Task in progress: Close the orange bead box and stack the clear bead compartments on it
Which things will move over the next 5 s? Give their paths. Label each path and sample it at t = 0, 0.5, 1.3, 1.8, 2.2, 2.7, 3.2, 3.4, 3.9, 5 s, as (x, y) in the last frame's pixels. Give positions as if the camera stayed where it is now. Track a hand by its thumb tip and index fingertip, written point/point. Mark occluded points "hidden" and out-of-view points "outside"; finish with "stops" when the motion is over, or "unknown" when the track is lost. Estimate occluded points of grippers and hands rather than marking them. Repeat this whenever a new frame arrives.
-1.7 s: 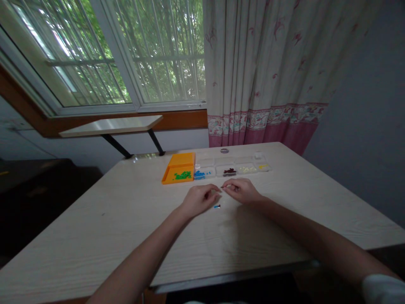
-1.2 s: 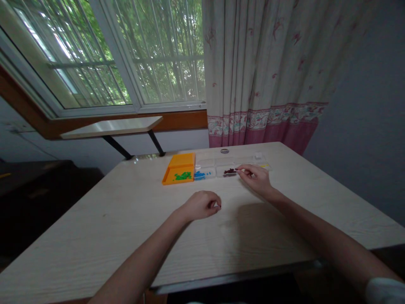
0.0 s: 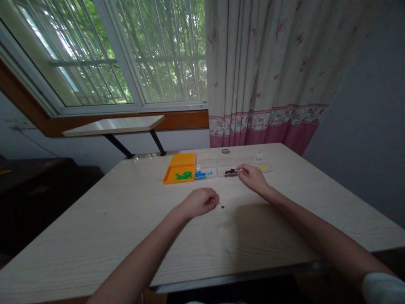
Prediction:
small blue bead: (220, 203) (220, 199) (214, 183) (203, 175) (200, 174) hidden hidden hidden hidden hidden
small dark brown bead: (223, 207) (223, 207) (223, 207) hidden hidden hidden (221, 193) (221, 192) (221, 192) (233, 171)
left hand: (214, 203)/(217, 205) (215, 200)/(218, 199) (211, 185)/(211, 184) (204, 179)/(204, 178) (201, 175)/(200, 174) (211, 186)/(214, 185) (222, 196)/(221, 199) (222, 194)/(221, 198) (222, 194)/(221, 197) (224, 203)/(226, 205)
right hand: (239, 172)/(236, 171) (223, 199)/(221, 198) (224, 204)/(223, 204) (226, 209)/(222, 207) (225, 209)/(223, 208) (222, 203)/(223, 202) (223, 196)/(222, 195) (223, 196)/(221, 193) (224, 193)/(221, 191) (235, 172)/(233, 171)

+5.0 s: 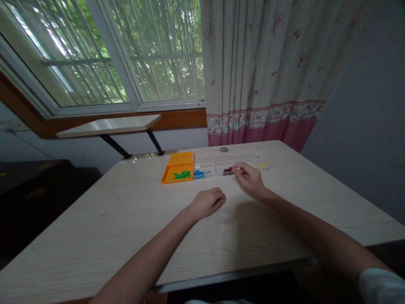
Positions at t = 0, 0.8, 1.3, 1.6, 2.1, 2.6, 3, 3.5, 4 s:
small cream bead: hidden (219, 187) (219, 187) (219, 188) (220, 187) (231, 173) (248, 158) (248, 159) hidden
left hand: (223, 201)/(225, 203) (221, 187)/(218, 190) (221, 188)/(219, 190) (222, 190)/(218, 191) (222, 188)/(220, 190) (220, 187)/(218, 189) (217, 198)/(219, 199) stops
right hand: (234, 170)/(231, 169) (222, 187)/(219, 186) (222, 187)/(220, 187) (222, 189)/(221, 191) (222, 188)/(221, 188) (232, 175)/(231, 174) (249, 159)/(249, 158) (249, 160)/(248, 159) (252, 162)/(251, 160)

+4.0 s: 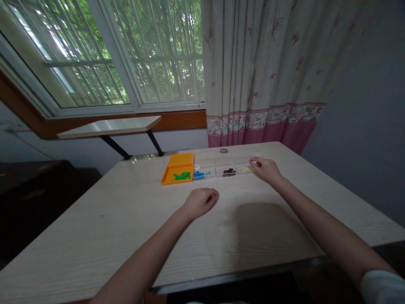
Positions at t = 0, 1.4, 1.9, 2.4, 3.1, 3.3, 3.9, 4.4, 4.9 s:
orange hinged bead box: (179, 170) (179, 170) (175, 185) (169, 208) (195, 205) (202, 200) (205, 211) (210, 209) (212, 202)
left hand: (217, 198)/(218, 200) (171, 162)/(168, 166) unknown
right hand: (252, 163)/(250, 161) (223, 201)/(220, 200) (223, 200)/(220, 200) (222, 197)/(218, 197) (214, 185)/(210, 182) (217, 179)/(214, 177) (231, 205)/(227, 204) (233, 228)/(226, 218) (234, 217)/(228, 209)

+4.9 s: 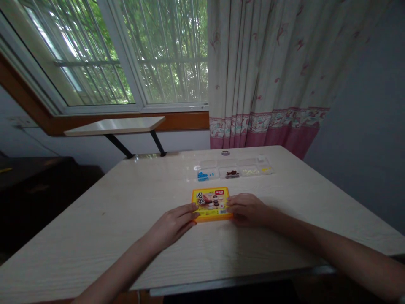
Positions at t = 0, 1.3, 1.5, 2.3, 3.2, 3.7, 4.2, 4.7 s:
clear box of blue beads: (208, 173) (205, 173) (205, 174) (204, 174) (206, 180) (206, 180) (206, 179) (209, 181)
left hand: (192, 224)/(198, 219) (202, 180)/(194, 161) (199, 175)/(192, 160) (195, 157)/(195, 158) (194, 187)/(199, 183) (194, 189)/(200, 183) (199, 187)/(199, 176) (200, 185)/(201, 175)
right hand: (234, 221)/(229, 213) (233, 219)/(226, 207) (226, 188)/(221, 183) (213, 158)/(211, 156) (218, 183)/(214, 181) (217, 182)/(217, 183) (218, 183)/(214, 180) (223, 186)/(218, 176)

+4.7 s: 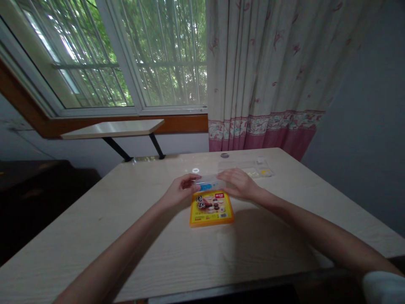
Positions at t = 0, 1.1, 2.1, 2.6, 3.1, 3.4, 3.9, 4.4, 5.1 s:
clear box of blue beads: (208, 184) (212, 207) stops
clear box of dark brown beads: (228, 166) (228, 166) (228, 172) (213, 174) (211, 175) (212, 177) (212, 176) (212, 175) (209, 177)
left hand: (199, 188)/(200, 178) (201, 218)/(207, 199) (210, 173)/(209, 166) (202, 163)/(202, 159) (202, 171)/(203, 171) (203, 179)/(206, 177) (202, 183)/(206, 178) (206, 178)/(206, 172) (200, 183)/(202, 169)
right hand: (223, 189)/(217, 179) (225, 215)/(219, 200) (229, 157)/(229, 155) (215, 159)/(215, 159) (215, 173)/(214, 170) (220, 181)/(215, 178) (223, 182)/(214, 178) (217, 177)/(214, 169) (217, 184)/(214, 170)

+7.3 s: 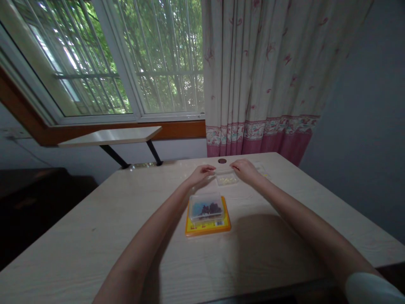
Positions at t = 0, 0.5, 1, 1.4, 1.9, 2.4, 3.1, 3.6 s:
clear box of cream beads: (227, 177) (225, 180) (225, 179) (219, 175) (205, 202) stops
left hand: (215, 172)/(216, 170) (215, 181)/(218, 180) (214, 184)/(218, 181) (212, 178)/(213, 172) (195, 214)/(198, 196) (197, 217)/(200, 196) stops
right hand: (233, 168)/(230, 168) (235, 181)/(231, 179) (234, 184)/(232, 178) (225, 180)/(226, 170) (214, 214)/(213, 193) (218, 219)/(214, 193) (223, 220)/(214, 189) (227, 211)/(219, 182)

